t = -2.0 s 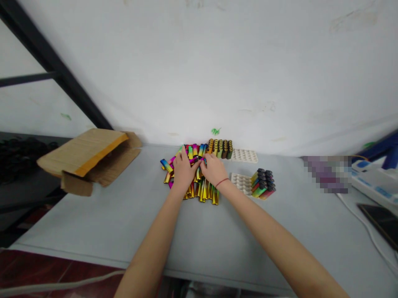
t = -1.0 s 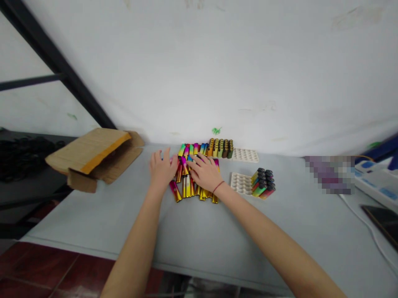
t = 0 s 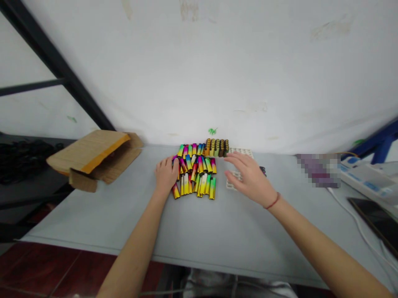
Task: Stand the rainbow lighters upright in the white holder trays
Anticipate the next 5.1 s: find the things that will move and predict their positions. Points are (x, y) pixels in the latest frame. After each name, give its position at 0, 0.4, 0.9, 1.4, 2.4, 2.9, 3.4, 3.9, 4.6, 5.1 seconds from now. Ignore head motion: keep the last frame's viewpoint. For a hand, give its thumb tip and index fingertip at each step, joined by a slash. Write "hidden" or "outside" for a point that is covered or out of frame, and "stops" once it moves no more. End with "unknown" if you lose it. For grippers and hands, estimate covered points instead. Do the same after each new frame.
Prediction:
large bunch of rainbow lighters: (254, 177) (254, 177) (254, 177) (254, 176) (253, 174) (251, 175) (237, 156) (191, 148) (191, 150) (193, 152)
left hand: (176, 160)/(175, 157) (193, 160)/(190, 149) (258, 193)/(256, 169) (253, 187)/(255, 167) (255, 178)/(250, 165) (256, 178)/(251, 168) (238, 150)/(231, 146) (194, 144)/(188, 145) (195, 145)/(192, 145) (255, 195)/(253, 164)
right hand: (228, 171)/(223, 160) (259, 184)/(266, 159) (249, 193)/(253, 168) (249, 193)/(253, 171) stops

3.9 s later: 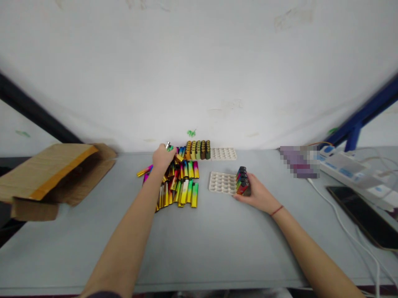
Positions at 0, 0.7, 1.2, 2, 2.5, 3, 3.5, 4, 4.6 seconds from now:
small bunch of rainbow lighters: (243, 183) (243, 183) (243, 183) (244, 179) (242, 179) (236, 184) (236, 181) (226, 174) (167, 173)
left hand: (175, 149)/(168, 150) (175, 150)/(173, 150) (239, 197)/(236, 165) (246, 179)/(243, 168) (245, 181)/(240, 166) (241, 189)/(241, 181) (240, 184)/(238, 177) (231, 172)/(227, 166) (174, 172)/(162, 167)
right hand: (235, 194)/(237, 175) (235, 194)/(237, 175) (234, 195)/(237, 173) (239, 194)/(236, 174) (242, 193)/(237, 172) (242, 190)/(243, 187) (241, 190)/(241, 188) (239, 191)/(238, 187) (239, 192)/(237, 185)

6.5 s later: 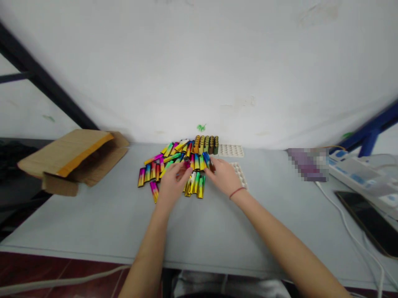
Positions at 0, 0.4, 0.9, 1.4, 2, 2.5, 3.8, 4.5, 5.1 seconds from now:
white holder tray: (238, 175) (238, 175) (238, 175) (238, 175) (238, 175) (238, 175) (255, 152) stops
magenta and gold lighter: (185, 167) (167, 173) (181, 168) (215, 167) (211, 181) (212, 184) stops
left hand: (192, 169)/(190, 166) (174, 174)/(171, 171) (184, 168)/(182, 164) (218, 166)/(214, 169) (211, 176)/(209, 183) (210, 181)/(208, 186) (255, 218)/(257, 217) (255, 218)/(252, 197) (253, 218)/(251, 198)
right hand: (207, 168)/(207, 163) (195, 163)/(203, 164) (224, 174)/(225, 172) (219, 172)/(215, 172) (213, 182)/(212, 184) (214, 184)/(214, 189) (261, 159)/(256, 157) (245, 182)/(241, 174) (246, 182)/(241, 173)

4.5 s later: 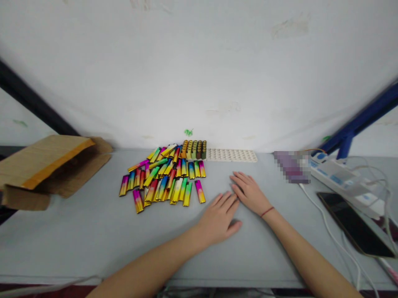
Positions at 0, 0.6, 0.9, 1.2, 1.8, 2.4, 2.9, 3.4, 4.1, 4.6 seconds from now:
white holder tray: (244, 156) (244, 156) (244, 156) (244, 156) (244, 156) (246, 157) (246, 188) (228, 197) (231, 192) (231, 191)
green and gold lighter: hidden hidden hidden hidden hidden hidden hidden (178, 182) (186, 175) (174, 178)
left hand: (242, 224)/(240, 202) (240, 223)/(239, 203) (240, 224)/(239, 203) (240, 224)/(239, 204) (237, 223)/(239, 210) (237, 222)/(238, 217) (215, 193)/(216, 193) (183, 180)/(175, 183) (192, 170)/(190, 170) (170, 169)/(175, 183)
right hand: (233, 187)/(229, 179) (234, 186)/(230, 177) (235, 186)/(230, 177) (235, 186)/(230, 177) (234, 185)/(231, 178) (235, 170)/(237, 160) (237, 203)/(233, 194) (222, 208)/(225, 186) (230, 201)/(228, 184) (230, 201)/(228, 184)

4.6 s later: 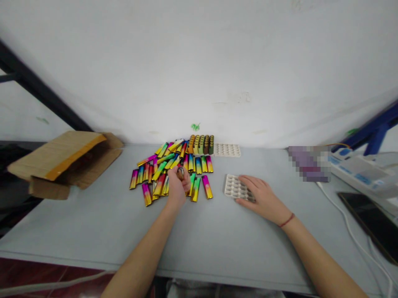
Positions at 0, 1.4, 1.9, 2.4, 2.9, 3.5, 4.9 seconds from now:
magenta and gold lighter: (207, 186) (207, 186) (207, 186) (207, 186) (207, 186) (216, 174) (209, 185)
green and gold lighter: (182, 173) (242, 168) (255, 174) stops
left hand: (177, 164)/(182, 178) (243, 165)/(244, 162) (257, 174)/(259, 171) (247, 174)/(243, 165) (211, 180)/(202, 180) (219, 177)/(214, 173) (208, 174)/(211, 190)
right hand: (238, 198)/(237, 180) (255, 202)/(251, 181) (254, 200)/(249, 176) stops

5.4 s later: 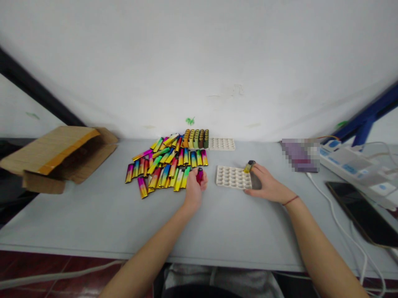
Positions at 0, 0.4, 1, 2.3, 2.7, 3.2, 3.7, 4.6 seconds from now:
magenta and gold lighter: (200, 175) (199, 176) (201, 176) (203, 176) (203, 175) (208, 172) (232, 167) (242, 169)
left hand: (198, 164)/(202, 179) (196, 163)/(202, 181) (196, 163)/(203, 180) (198, 164)/(207, 180) (195, 162)/(207, 179) (211, 169)/(209, 169) (237, 169)/(233, 164) (245, 171)/(245, 162)

